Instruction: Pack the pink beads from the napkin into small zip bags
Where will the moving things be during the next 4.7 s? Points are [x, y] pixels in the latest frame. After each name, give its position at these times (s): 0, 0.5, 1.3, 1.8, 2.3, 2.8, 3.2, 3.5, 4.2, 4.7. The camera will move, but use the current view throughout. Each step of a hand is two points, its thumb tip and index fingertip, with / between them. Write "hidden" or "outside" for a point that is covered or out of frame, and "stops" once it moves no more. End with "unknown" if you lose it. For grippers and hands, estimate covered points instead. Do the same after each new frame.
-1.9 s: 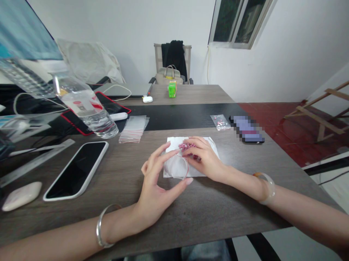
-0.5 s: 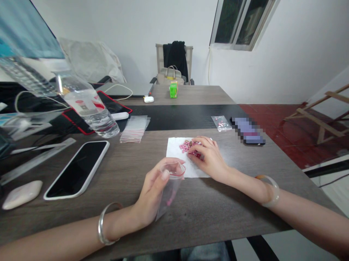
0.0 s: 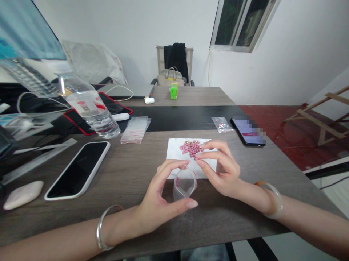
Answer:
small clear zip bag: [184, 187] [179, 181] [172, 183] [173, 182] [174, 177] [175, 176] [175, 175] [176, 176] [177, 182] [177, 183]
left hand: [195, 203]/[190, 166] [184, 189]/[187, 163] [168, 174]/[181, 159] [170, 174]/[181, 160] [174, 178]/[182, 159] [173, 176]/[182, 159] [175, 177]/[182, 159] [179, 181]/[183, 160] [172, 161]/[191, 162] [171, 154]/[182, 163]
right hand: [200, 160]/[197, 159] [203, 151]/[195, 149] [197, 144]/[196, 141] [196, 145]/[198, 145] [197, 145]/[198, 144] [196, 145]/[198, 147] [194, 147]/[197, 149] [199, 143]/[201, 145] [192, 173]/[184, 158] [193, 159]/[192, 164]

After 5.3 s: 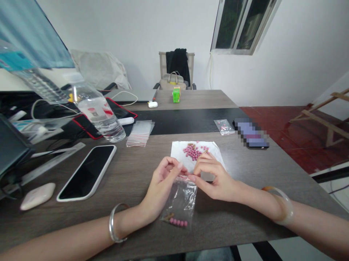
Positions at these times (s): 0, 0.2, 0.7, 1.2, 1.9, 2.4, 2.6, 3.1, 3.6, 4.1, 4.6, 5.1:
small clear zip bag: [181, 202] [185, 185] [184, 181] [184, 182] [186, 187] [187, 190] [188, 194] [187, 194] [189, 196] [191, 201] [192, 197] [191, 197]
left hand: [184, 164]/[180, 169] [185, 165]/[181, 169] [181, 162]/[176, 171] [181, 163]/[177, 173] [189, 171]/[191, 179] [191, 173]/[193, 178] [194, 176]/[195, 180] [189, 172]/[188, 176] [191, 175]/[192, 177] [191, 178]/[192, 182] [189, 176]/[193, 183] [188, 176]/[193, 183]
right hand: [190, 177]/[199, 183] [196, 163]/[201, 171] [198, 165]/[199, 173] [198, 167]/[199, 174] [195, 171]/[197, 176] [196, 173]/[199, 180] [195, 175]/[199, 183] [194, 175]/[199, 183] [194, 177]/[198, 186] [194, 180]/[199, 186] [192, 177]/[202, 187] [192, 178]/[202, 189]

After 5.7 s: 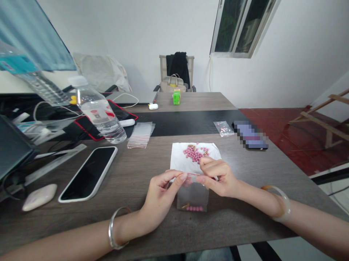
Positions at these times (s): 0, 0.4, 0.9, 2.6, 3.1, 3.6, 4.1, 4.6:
small clear zip bag: [193, 194] [197, 192] [208, 130] [223, 125] stops
small clear zip bag: hidden hidden hidden hidden [143, 134] [179, 170] [179, 179] [182, 185]
left hand: [188, 176]/[191, 185] [191, 178]/[194, 189] [204, 128]/[201, 121] unknown
right hand: [197, 178]/[217, 188] [198, 179]/[223, 185] [219, 125]/[213, 125] [224, 135]/[217, 134] [193, 196]/[182, 193] [181, 167]/[181, 183] [180, 181]/[183, 187] [180, 182]/[186, 189]

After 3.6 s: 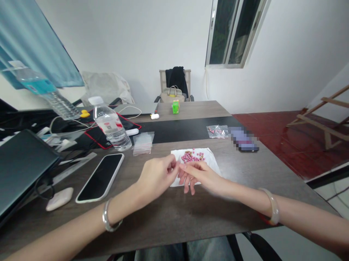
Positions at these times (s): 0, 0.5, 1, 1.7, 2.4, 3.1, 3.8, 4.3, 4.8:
small clear zip bag: [179, 170] [179, 178] [181, 183] [181, 186] [178, 177] [174, 167] [174, 167] [174, 165] [170, 166]
left hand: [177, 164]/[173, 172] [190, 186]/[186, 168] [184, 186]/[183, 191] [177, 185]/[179, 181] [188, 187]/[182, 163] [182, 173]/[175, 158] [182, 174]/[174, 158] [180, 170]/[175, 157] [175, 170]/[172, 155]
right hand: [180, 167]/[180, 181] [179, 179]/[183, 185] [180, 180]/[185, 186] [183, 184]/[187, 189] [182, 179]/[180, 174] [191, 148]/[187, 149] [191, 154]/[190, 156] [176, 154]/[175, 158] [194, 149]/[192, 148]

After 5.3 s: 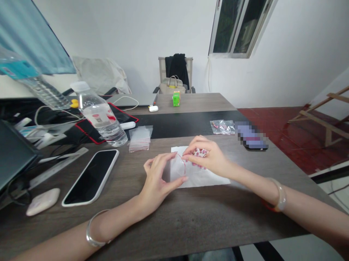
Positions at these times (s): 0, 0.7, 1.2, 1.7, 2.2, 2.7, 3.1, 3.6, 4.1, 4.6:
left hand: [185, 176]/[178, 157] [183, 172]/[177, 156] [187, 179]/[182, 160] [183, 172]/[178, 157] [185, 176]/[179, 158] [185, 176]/[180, 157] [182, 171]/[176, 155] [189, 183]/[184, 161] [179, 169]/[177, 155] [184, 178]/[178, 157]
right hand: [183, 158]/[184, 158] [197, 149]/[196, 151] [188, 171]/[184, 169] [196, 165]/[205, 168] [201, 167]/[206, 169] [191, 167]/[189, 164] [190, 164]/[193, 165] [191, 172]/[190, 172] [191, 159]/[188, 156] [191, 162]/[190, 162]

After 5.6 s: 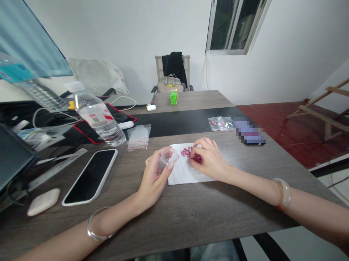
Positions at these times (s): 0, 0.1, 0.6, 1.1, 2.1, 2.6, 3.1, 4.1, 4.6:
small clear zip bag: [167, 159] [167, 160] [173, 165] [179, 176] [178, 188] [189, 177] [185, 180] [186, 187] [186, 195]
left hand: [171, 162]/[172, 151] [171, 163]/[172, 151] [182, 172]/[174, 153] [188, 185]/[184, 161] [177, 163]/[186, 172] [184, 167]/[182, 175] [179, 163]/[177, 170] [182, 172]/[184, 176] [183, 178]/[186, 181]
right hand: [191, 158]/[192, 159] [190, 159]/[192, 159] [189, 154]/[191, 154] [188, 170]/[187, 167] [188, 171]/[195, 180] [195, 157]/[203, 166] [193, 165]/[196, 170] [192, 171]/[192, 175] [192, 179]/[192, 184]

